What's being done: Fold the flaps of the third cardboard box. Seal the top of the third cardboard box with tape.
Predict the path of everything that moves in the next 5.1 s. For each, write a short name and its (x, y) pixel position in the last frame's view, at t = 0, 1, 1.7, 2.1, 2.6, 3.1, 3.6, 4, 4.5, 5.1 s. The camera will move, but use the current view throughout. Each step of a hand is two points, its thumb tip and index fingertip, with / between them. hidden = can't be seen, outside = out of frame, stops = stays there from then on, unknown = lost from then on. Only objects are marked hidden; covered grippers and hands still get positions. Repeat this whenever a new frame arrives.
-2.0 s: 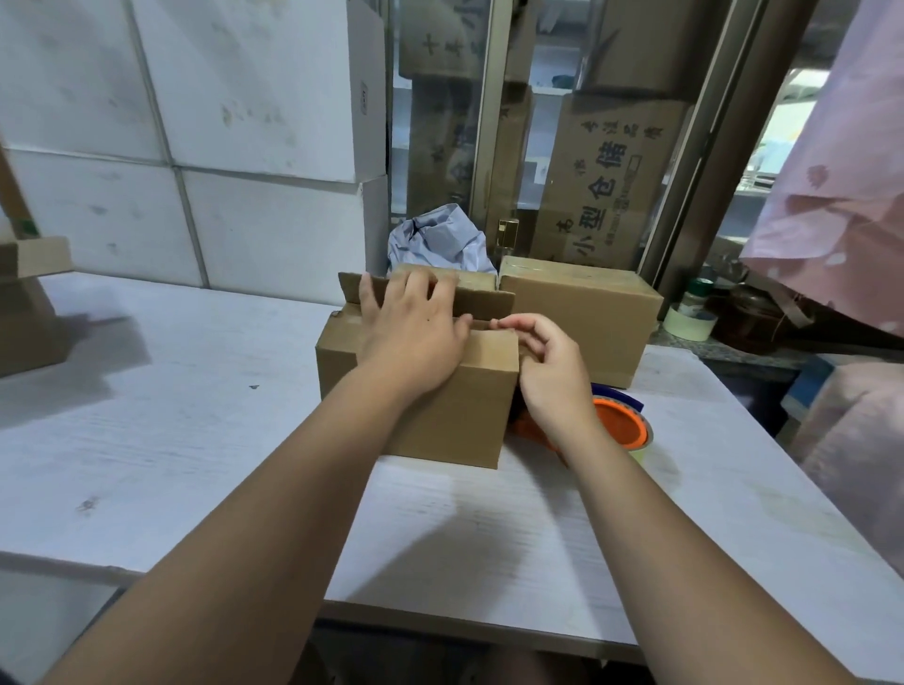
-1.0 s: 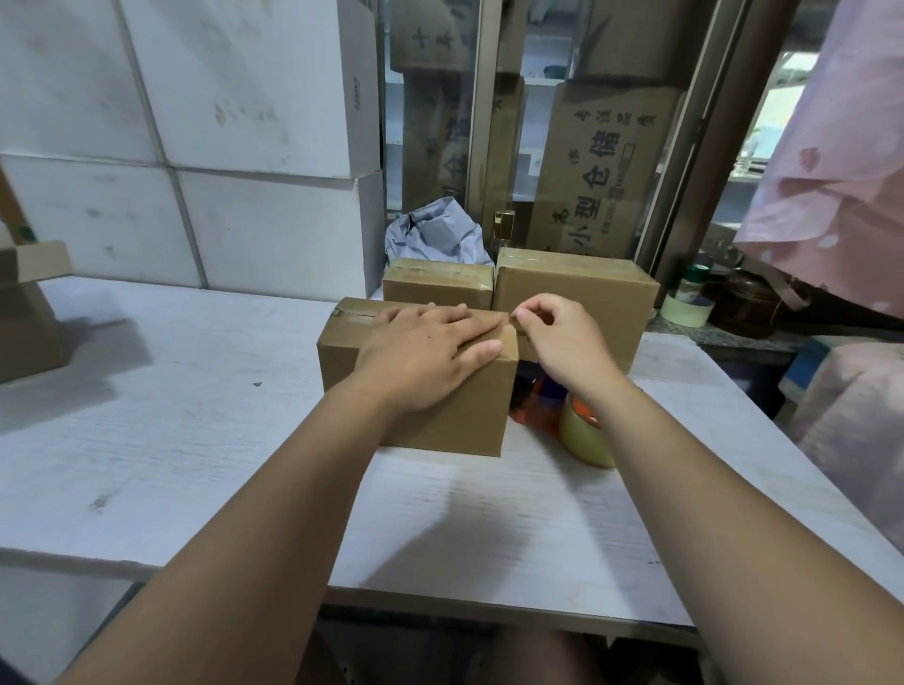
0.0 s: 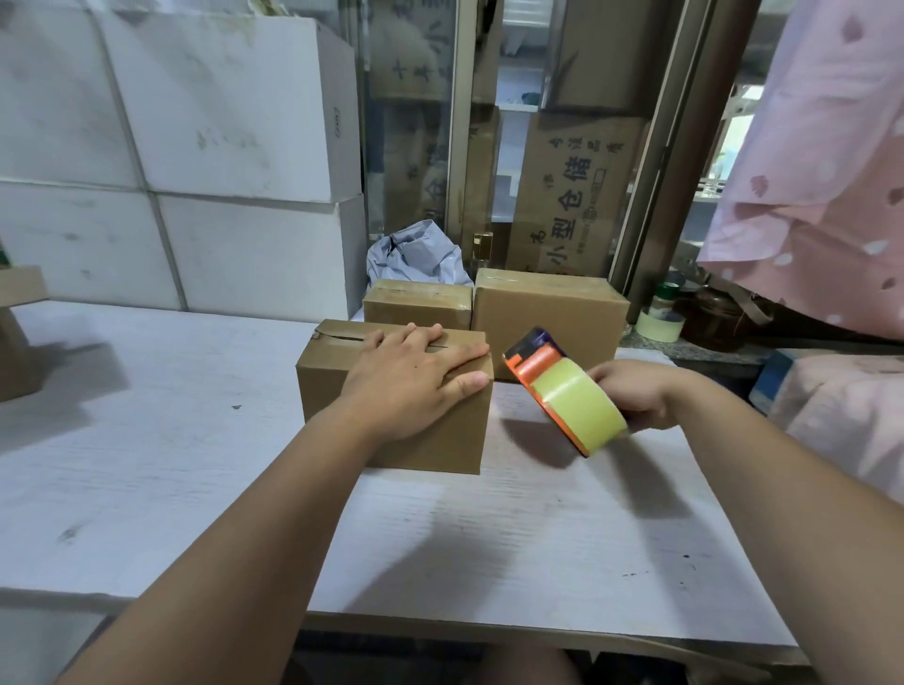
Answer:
small brown cardboard box: (398, 400) (446, 404) stops
orange and blue tape dispenser: (568, 395) (519, 242) (501, 226) (482, 245) (431, 255) (439, 267) (423, 269) (417, 273) (416, 275) (413, 280)
left hand: (483, 372)/(487, 339) (408, 273)/(407, 280) (456, 203)/(450, 195) (388, 243)/(397, 238) (347, 296)/(355, 301) (350, 305)/(357, 314) (337, 312)/(347, 322) (329, 318)/(340, 322) (346, 338)/(353, 340) (348, 311)/(349, 332)
right hand: (580, 410)/(563, 418) (517, 269)/(513, 270) (495, 284)/(521, 233) (496, 294)/(502, 265) (469, 314)/(470, 265) (475, 294)/(485, 258) (477, 303)/(471, 263) (475, 310)/(462, 261) (456, 294)/(460, 253) (459, 297)/(459, 252)

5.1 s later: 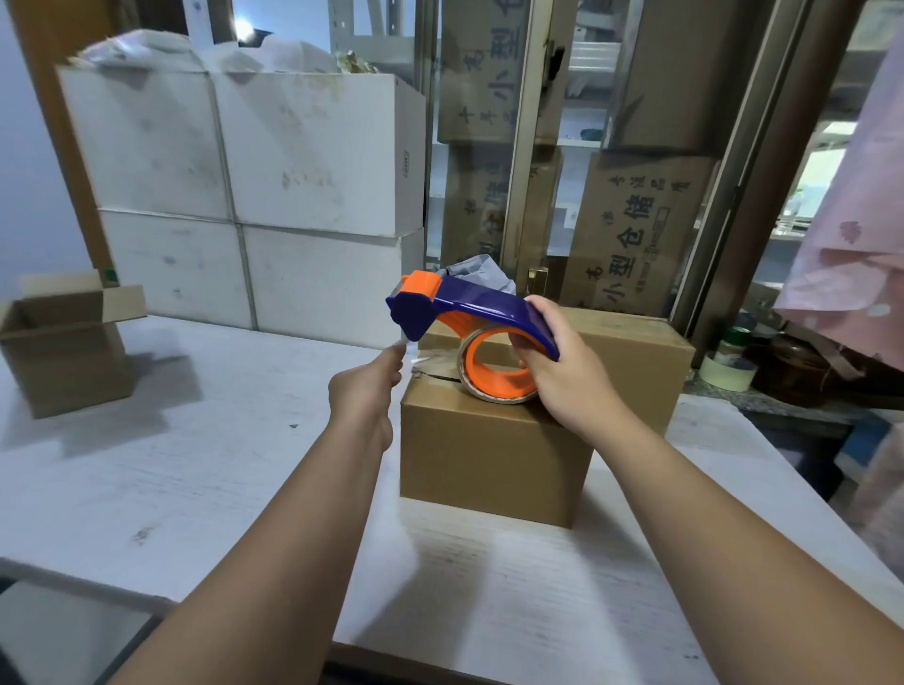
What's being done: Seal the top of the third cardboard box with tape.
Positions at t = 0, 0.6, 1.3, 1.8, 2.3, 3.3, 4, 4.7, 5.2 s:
orange and blue tape dispenser: (484, 335) (479, 336) (476, 334) (476, 333) (475, 333) (468, 323) (497, 321) (507, 313) (562, 328)
left hand: (405, 343)/(404, 363) (407, 375)/(405, 391) (417, 395)/(431, 390) (383, 392)/(390, 371) (453, 378)/(390, 360) (460, 345)/(450, 318) (480, 348)/(450, 314) (514, 360)/(442, 308) (528, 376)/(467, 338)
right hand: (515, 336)/(517, 292) (511, 342)/(513, 293) (512, 341)/(513, 290) (510, 338)/(513, 291) (509, 341)/(512, 294) (481, 319)/(501, 206) (510, 358)/(507, 303) (528, 335)/(516, 278) (595, 355)/(579, 316)

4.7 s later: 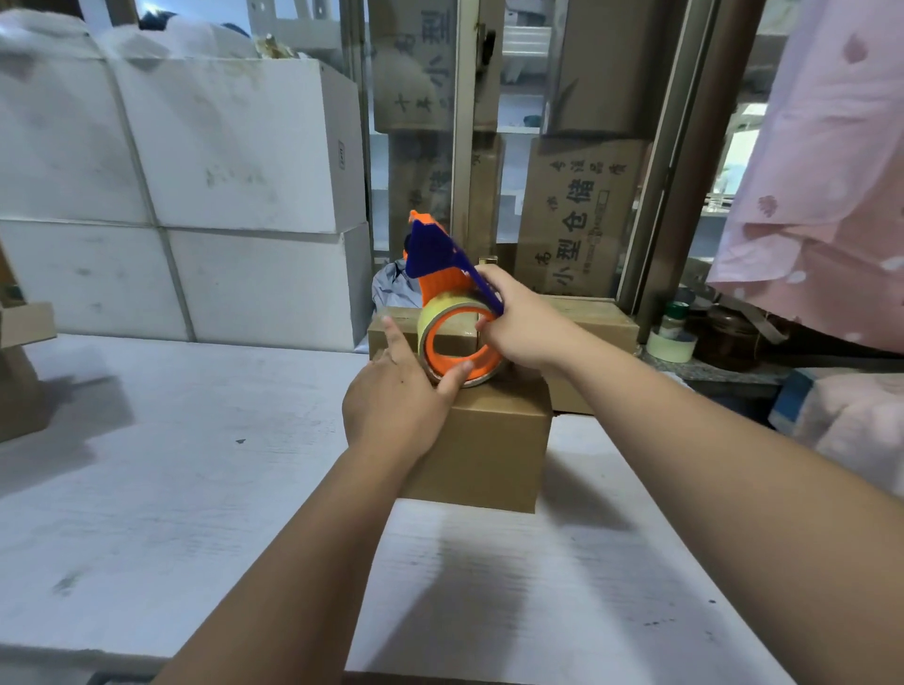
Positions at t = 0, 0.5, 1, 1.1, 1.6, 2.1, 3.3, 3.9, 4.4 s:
small brown cardboard box: (463, 435) (460, 434) (461, 435) (462, 435) (463, 436) (462, 435) (462, 434) (398, 436) (399, 437)
orange and blue tape dispenser: (455, 305) (510, 316) (515, 315) (524, 319) (549, 328) (567, 349) (597, 393) (549, 393) (560, 391)
left hand: (465, 353)/(388, 304) (479, 368)/(417, 334) (486, 381)/(435, 340) (484, 379)/(435, 341) (481, 377)/(430, 341) (491, 380)/(431, 343) (444, 367)/(435, 339) (484, 365)/(457, 347) (490, 363)/(456, 355)
right hand: (477, 326)/(461, 269) (544, 341)/(525, 303) (553, 342)/(534, 305) (568, 340)/(544, 299) (596, 342)/(568, 292) (612, 352)/(583, 305) (609, 437)/(607, 383) (544, 431)/(560, 384) (553, 415)/(558, 398)

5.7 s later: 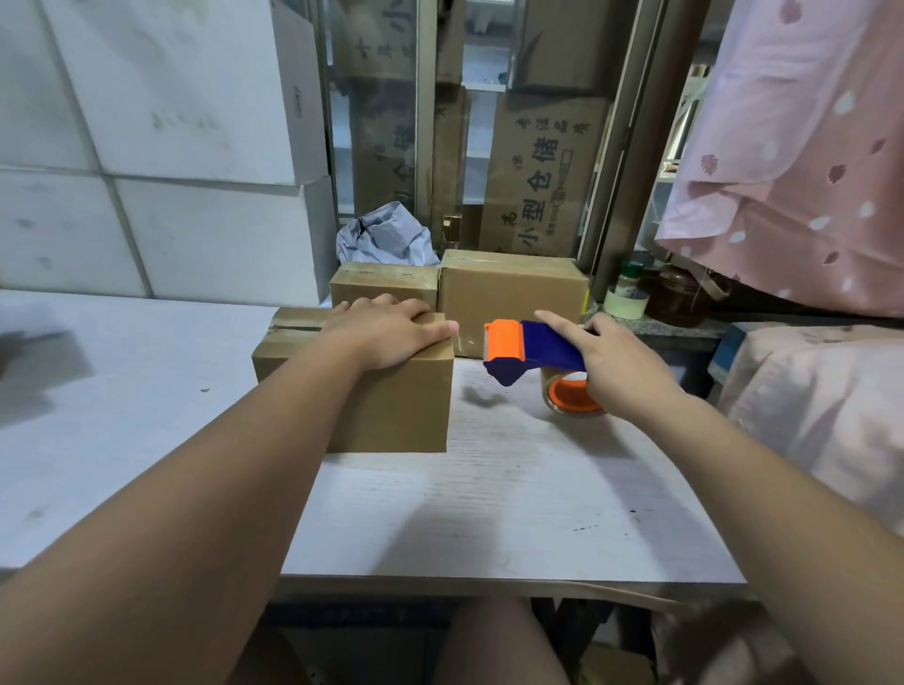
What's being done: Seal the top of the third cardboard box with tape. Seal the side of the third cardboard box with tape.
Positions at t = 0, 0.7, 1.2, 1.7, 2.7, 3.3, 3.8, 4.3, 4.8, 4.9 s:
orange and blue tape dispenser: (548, 362) (520, 338) (554, 316) (538, 333) (526, 346) (571, 369) (603, 416) (579, 386) (534, 348) (526, 350)
left hand: (456, 320)/(431, 304) (486, 374)/(467, 309) (487, 364)/(465, 294) (460, 349)/(460, 319) (487, 377)/(458, 356) (504, 399)/(452, 357) (509, 377)/(448, 353) (472, 390)/(440, 349) (462, 318)/(455, 292) (383, 291)/(392, 277)
right hand: (582, 355)/(541, 301) (515, 320)/(489, 288) (555, 283)/(518, 272) (549, 305)/(517, 286) (526, 325)/(512, 312) (582, 349)/(548, 355) (648, 413)/(614, 427) (580, 401)/(557, 421) (532, 373)/(508, 372) (526, 377)/(498, 372)

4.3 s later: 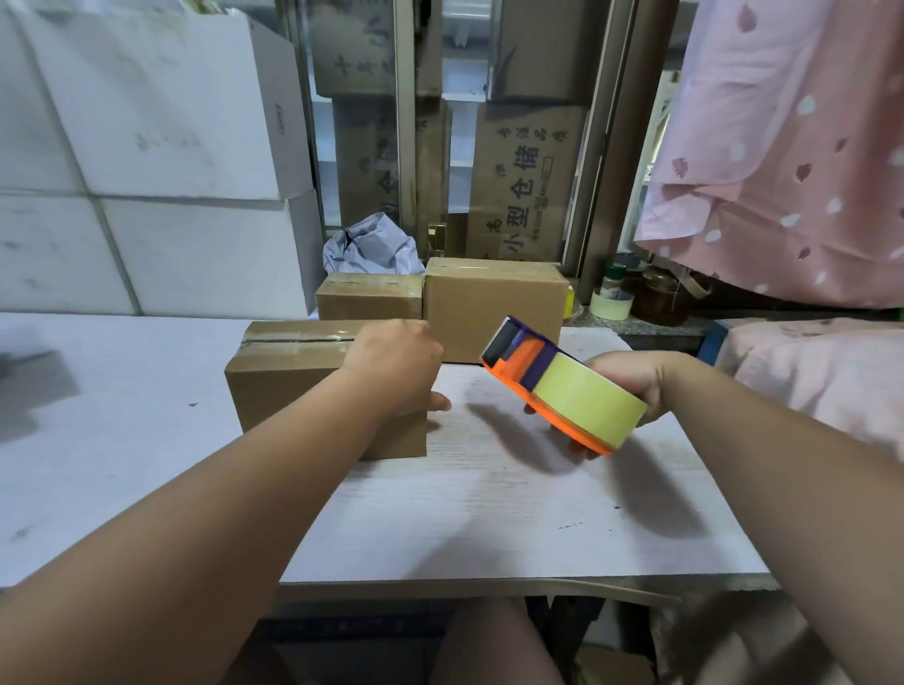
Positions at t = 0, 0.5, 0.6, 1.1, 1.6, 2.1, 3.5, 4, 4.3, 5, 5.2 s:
small brown cardboard box: (332, 390) (328, 387) (328, 387) (355, 396) (359, 416) (399, 433) (399, 433) (399, 433) (399, 433) (394, 420) (401, 395)
orange and blue tape dispenser: (562, 387) (516, 350) (508, 353) (480, 342) (473, 325) (468, 271) (464, 265) (475, 265) (457, 292) (500, 344) (496, 323)
left hand: (456, 394)/(424, 355) (442, 323)/(436, 298) (364, 300)/(373, 286) (326, 337)/(321, 345) (351, 362)/(359, 367) (394, 268)/(390, 275) (371, 248)/(381, 261) (338, 252)/(352, 276) (336, 284)/(349, 305) (353, 354)/(360, 373) (367, 332)/(373, 351)
right hand: (563, 401)/(542, 422) (515, 376)/(492, 375) (510, 379)/(482, 376) (489, 382)/(472, 369) (488, 372)/(478, 340) (483, 277)/(468, 236) (492, 283)/(482, 224) (506, 298)/(489, 229) (463, 313)/(483, 247) (541, 377)/(514, 312) (536, 353)/(515, 285)

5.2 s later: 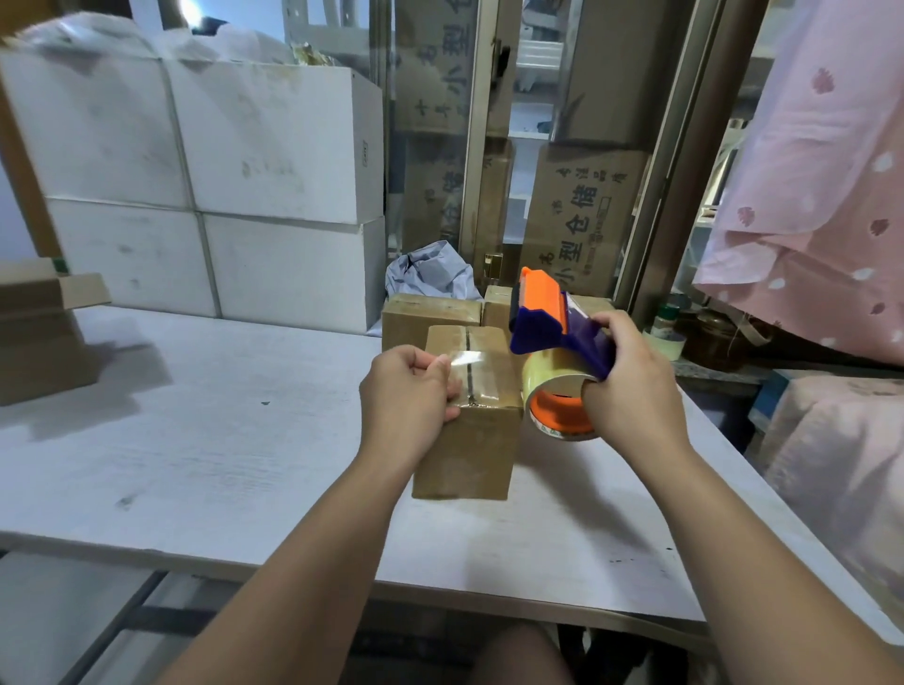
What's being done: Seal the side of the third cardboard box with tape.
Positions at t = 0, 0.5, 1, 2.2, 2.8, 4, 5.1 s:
small brown cardboard box: (468, 412) (464, 395) (448, 404) (448, 404) (448, 404) (448, 404) (441, 409)
orange and blue tape dispenser: (559, 353) (553, 344) (533, 359) (531, 350) (554, 343) (540, 397) (527, 401)
left hand: (440, 352)/(445, 370) (421, 323)/(425, 344) (396, 359)/(399, 385) (400, 328)/(405, 352) (389, 294)/(396, 316) (380, 398)/(388, 408) (396, 453)/(394, 380)
right hand: (597, 385)/(581, 319) (570, 379)/(570, 325) (564, 384)/(549, 327) (570, 370)/(550, 318) (585, 367)/(569, 317) (560, 426)/(546, 375) (551, 428)/(534, 381)

